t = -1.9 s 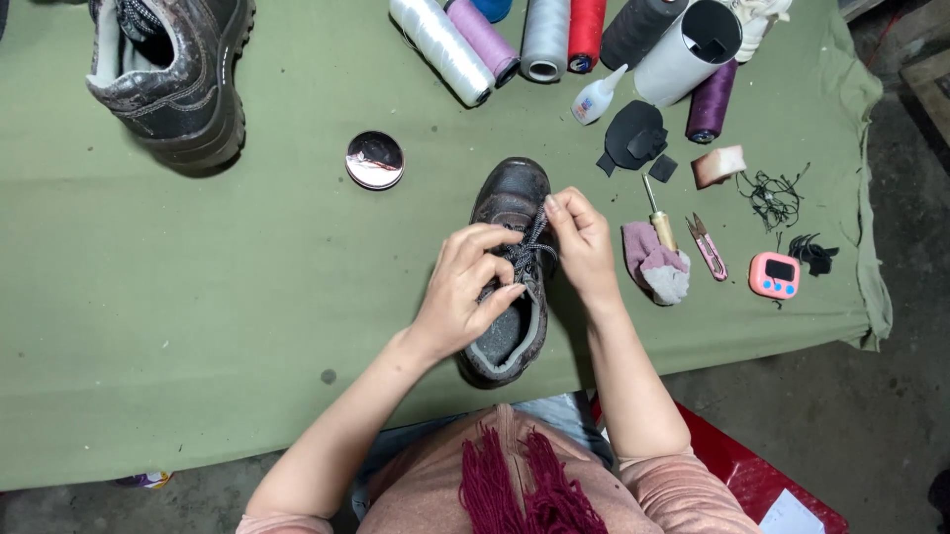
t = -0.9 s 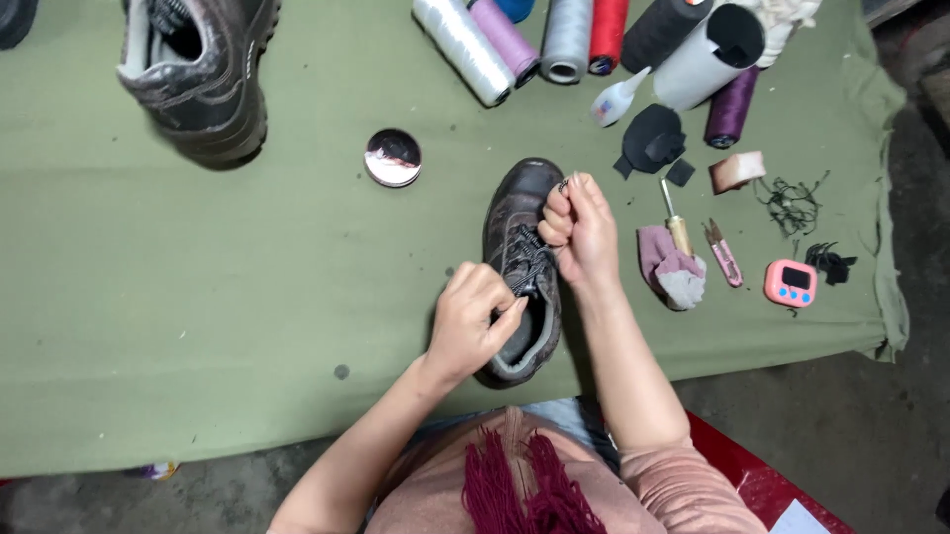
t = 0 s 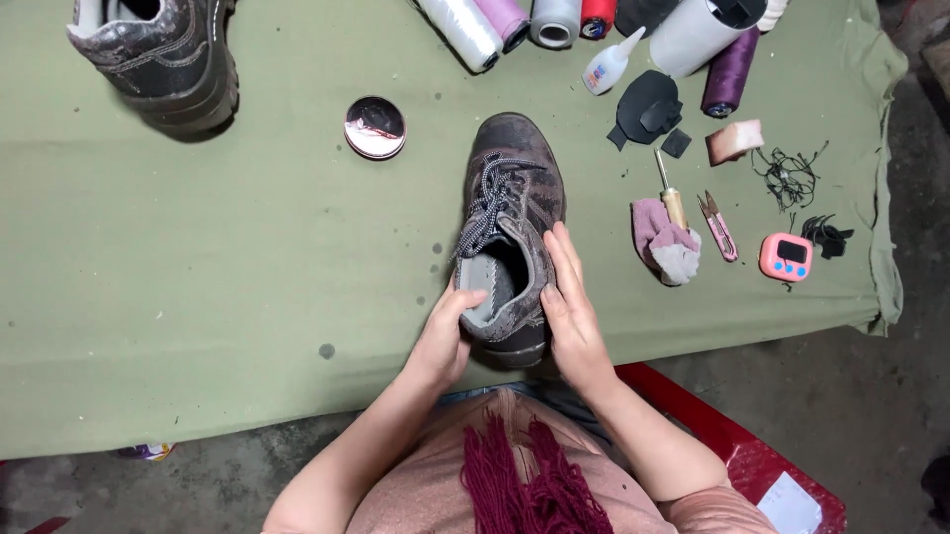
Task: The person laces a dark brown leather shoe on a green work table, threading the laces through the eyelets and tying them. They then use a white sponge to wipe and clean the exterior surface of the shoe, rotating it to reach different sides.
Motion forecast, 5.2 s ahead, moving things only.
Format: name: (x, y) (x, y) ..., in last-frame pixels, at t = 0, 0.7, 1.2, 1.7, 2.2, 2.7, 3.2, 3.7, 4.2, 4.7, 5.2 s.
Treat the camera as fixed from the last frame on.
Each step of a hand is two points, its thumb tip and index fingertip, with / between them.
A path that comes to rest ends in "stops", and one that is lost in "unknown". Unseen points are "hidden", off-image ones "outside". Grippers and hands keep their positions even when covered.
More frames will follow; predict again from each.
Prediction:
dark brown leather shoe: (508, 240) (528, 224) (476, 235) (481, 219) (397, 304) (389, 304) (436, 259) (474, 271) (483, 233) (492, 230) (479, 233)
white sponge stained with polish: (735, 141) (735, 141) (735, 141) (753, 139) (505, 128) (380, 103) (513, 185) (542, 198) (607, 178) (499, 197) (511, 124)
left hand: (483, 292)/(473, 253) (518, 313)/(456, 234) (441, 291)/(430, 237) (420, 273)/(441, 216) (327, 256)/(375, 255) (337, 376)/(259, 325) (376, 250)/(350, 195) (506, 266)/(502, 193) (446, 232)/(413, 157) (448, 173)/(458, 153) (435, 182)/(446, 165)
right hand: (548, 288)/(548, 234) (526, 284)/(534, 252) (597, 236)/(610, 197) (775, 126)/(764, 128) (502, 137)/(505, 92) (386, 123)/(362, 87) (539, 160)/(524, 191) (564, 199)/(532, 187) (620, 191)/(633, 147) (487, 223)/(492, 173) (502, 139)/(513, 92)

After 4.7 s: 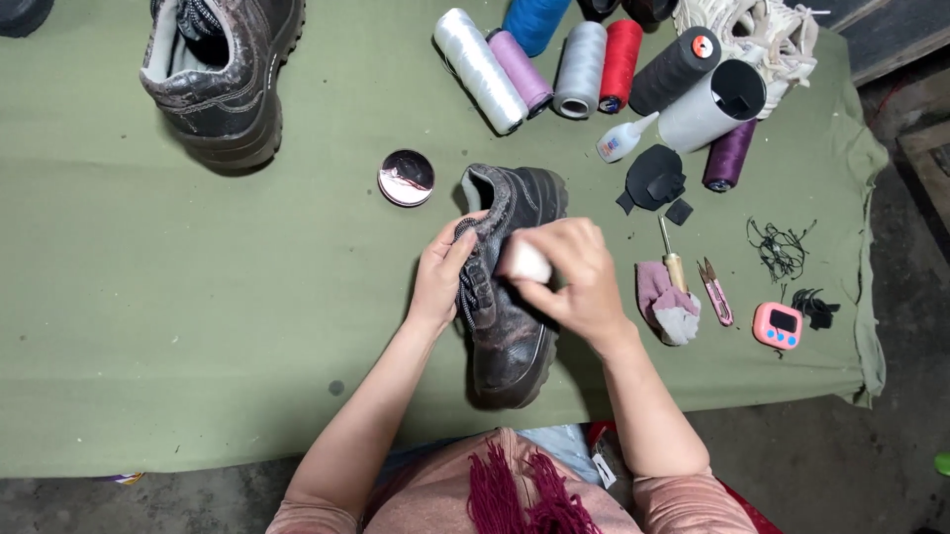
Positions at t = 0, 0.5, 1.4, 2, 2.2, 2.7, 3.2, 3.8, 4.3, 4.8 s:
dark brown leather shoe: (509, 285) (494, 285) (492, 285) (496, 284) (495, 285) (492, 285) (487, 287) (492, 286) stops
white sponge stained with polish: (524, 260) (539, 193) (520, 194) (522, 202) (505, 228) (516, 201) (511, 199) (485, 249) (498, 221) (408, 166)
left hand: (473, 229)/(483, 210) (458, 233)/(468, 218) (452, 240)/(461, 226) (444, 239)/(457, 225) (446, 238)/(460, 225) (438, 240)/(455, 228) (429, 240)/(448, 229) (440, 239)/(456, 227) (443, 237)/(459, 228) (452, 240)/(463, 226)
right hand: (509, 280)/(518, 236) (529, 206)/(543, 166) (512, 206)/(527, 175) (510, 217)/(526, 179) (492, 244)/(506, 209) (504, 212)/(519, 178) (495, 217)/(515, 174) (470, 272)/(474, 225) (481, 244)/(494, 194) (429, 175)/(399, 148)

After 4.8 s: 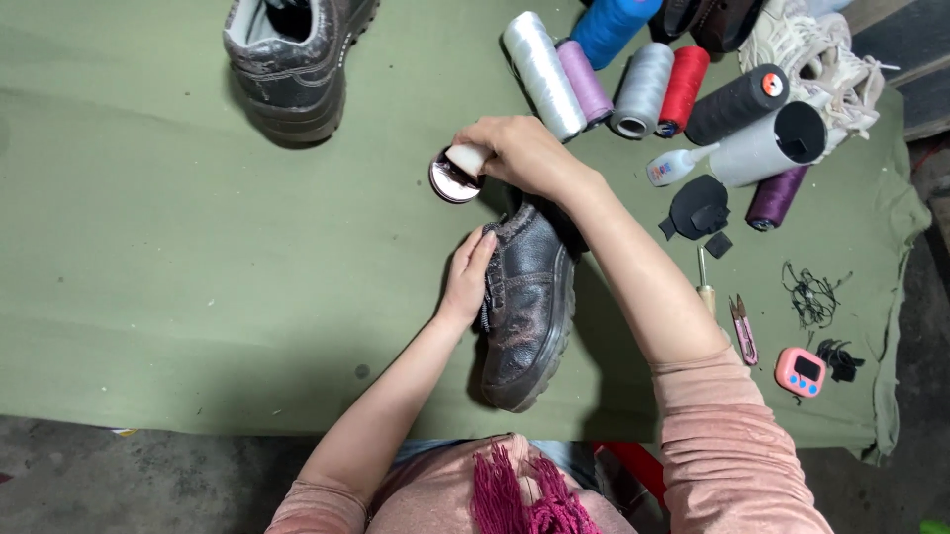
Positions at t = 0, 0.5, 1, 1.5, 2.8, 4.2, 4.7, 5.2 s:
dark brown leather shoe: (528, 294) (530, 290) (562, 302) (529, 306) (509, 297) (522, 297) (524, 302) (533, 307)
white sponge stained with polish: (466, 159) (548, 123) (683, 275) (665, 305) (651, 271) (677, 247) (646, 248) (648, 229)
left hand: (493, 238)/(506, 225) (492, 236)/(504, 232) (552, 305)/(541, 263) (548, 351)/(498, 292) (475, 340)/(479, 329) (500, 368)/(497, 341) (502, 350)/(482, 334) (529, 368)/(507, 346)
right hand: (483, 171)/(459, 140) (538, 147)/(547, 98) (689, 296)/(698, 254) (665, 324)/(687, 291) (633, 282)/(665, 254) (657, 256)/(696, 232) (627, 261)/(665, 227) (626, 233)/(664, 210)

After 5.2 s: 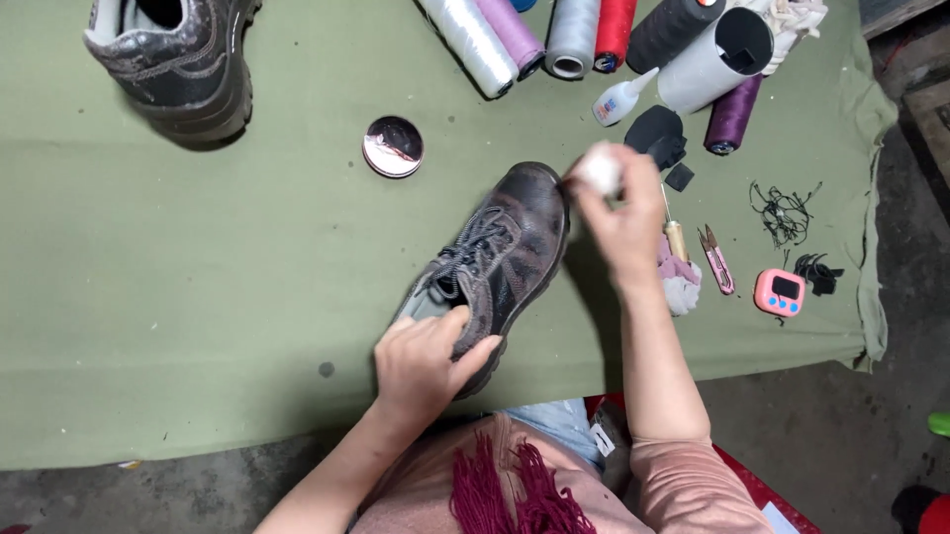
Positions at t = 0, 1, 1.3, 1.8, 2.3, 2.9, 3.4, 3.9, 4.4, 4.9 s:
dark brown leather shoe: (487, 274) (519, 274) (513, 273) (515, 273) (517, 273) (515, 275) (508, 282) (513, 279) (526, 276) (527, 276)
white sponge stained with polish: (595, 172) (584, 178) (567, 194) (574, 222) (595, 222) (573, 206) (417, 123) (557, 118) (609, 244) (619, 229)
left hand: (491, 337)/(466, 319) (536, 363)/(525, 335) (533, 360)/(524, 333) (531, 358)/(524, 336) (529, 353)/(523, 335) (531, 355)/(522, 338) (535, 362)/(524, 338) (524, 382)/(522, 338) (525, 368)/(526, 338) (525, 369)/(525, 338)
right hand: (574, 181)/(608, 149) (568, 191)/(592, 163) (553, 204)/(568, 184) (564, 234)/(576, 211) (586, 225)/(592, 220) (565, 217)/(572, 200) (435, 132)/(406, 105) (541, 133)/(566, 88) (602, 251)/(616, 232) (613, 237)/(632, 210)

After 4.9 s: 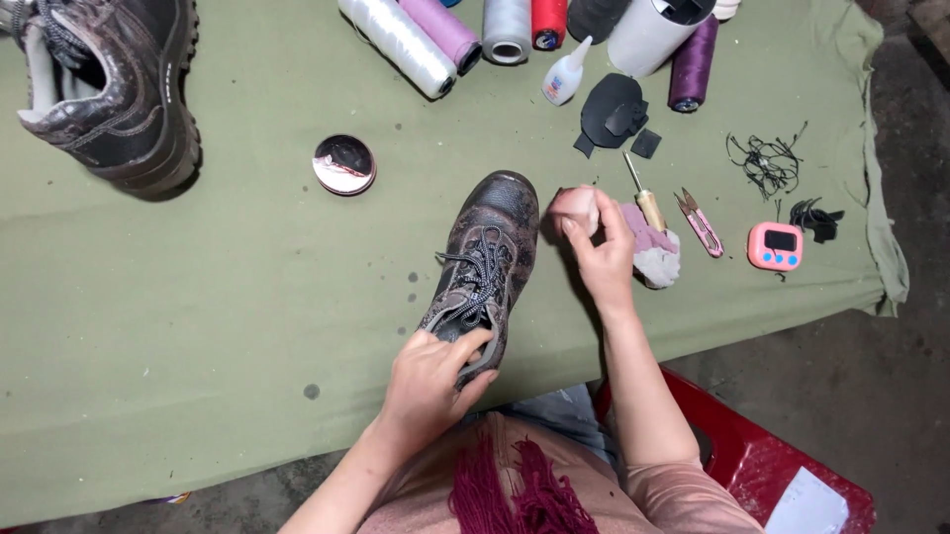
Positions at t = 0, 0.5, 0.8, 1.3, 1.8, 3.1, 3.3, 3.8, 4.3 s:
dark brown leather shoe: (481, 274) (477, 273) (477, 273) (481, 275) (477, 271) (477, 205) (476, 205) (475, 206) (465, 201)
white sponge stained with polish: (574, 211) (529, 216) (520, 232) (536, 234) (541, 220) (496, 187) (503, 181) (515, 202) (527, 221)
left hand: (493, 368)/(486, 337) (501, 357)/(487, 331) (501, 357)/(479, 325) (500, 358)/(473, 314) (498, 345)/(486, 303) (486, 273)/(464, 231) (489, 271)/(470, 228) (482, 271)/(470, 234) (474, 263)/(459, 207)
right hand: (569, 220)/(584, 190) (515, 234)/(535, 190) (507, 252)/(519, 211) (510, 252)/(525, 213) (531, 234)/(543, 197) (471, 204)/(486, 177) (478, 199)/(490, 175) (506, 222)/(510, 190) (506, 239)/(512, 204)

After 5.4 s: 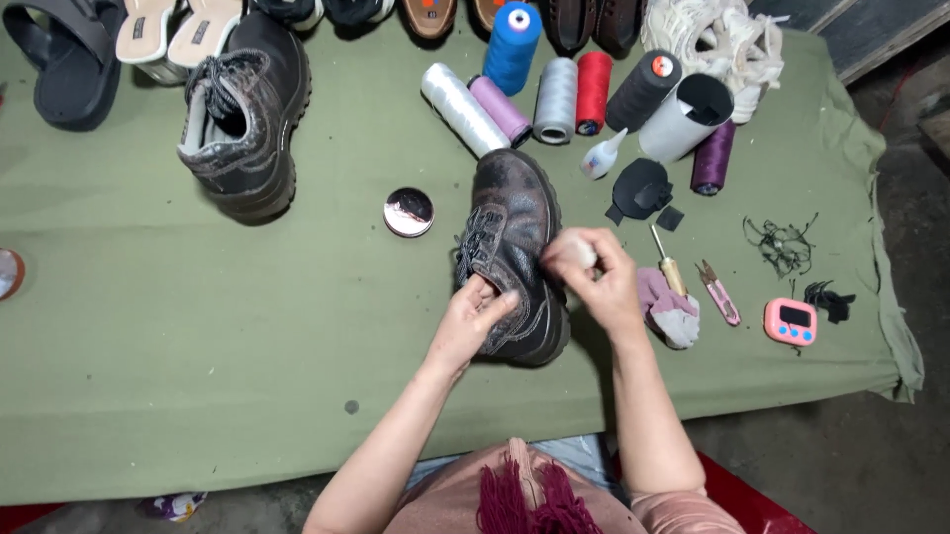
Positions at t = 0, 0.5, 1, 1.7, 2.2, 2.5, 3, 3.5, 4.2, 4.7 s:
dark brown leather shoe: (514, 257) (514, 252) (521, 246) (519, 250) (496, 251) (494, 256) (525, 293) (501, 297) (356, 344) (351, 335)
white sponge stained with polish: (570, 255) (563, 301) (549, 354) (591, 308) (556, 328) (686, 308) (624, 274) (554, 284) (460, 203) (491, 213)
left hand: (517, 297)/(513, 276) (472, 266)/(515, 269) (439, 242)/(521, 263) (452, 248)/(520, 265) (477, 249)/(500, 257) (511, 294)/(479, 312) (504, 339)/(490, 341) (472, 358)/(479, 271) (362, 373)/(308, 399) (403, 353)/(380, 360)
right hand: (550, 263)/(563, 234) (544, 316)/(550, 291) (536, 376)/(541, 337) (571, 315)/(587, 290) (548, 343)/(554, 310) (663, 320)/(707, 296) (607, 302)/(623, 252) (551, 301)/(562, 262) (455, 220)/(460, 180) (485, 228)/(488, 193)

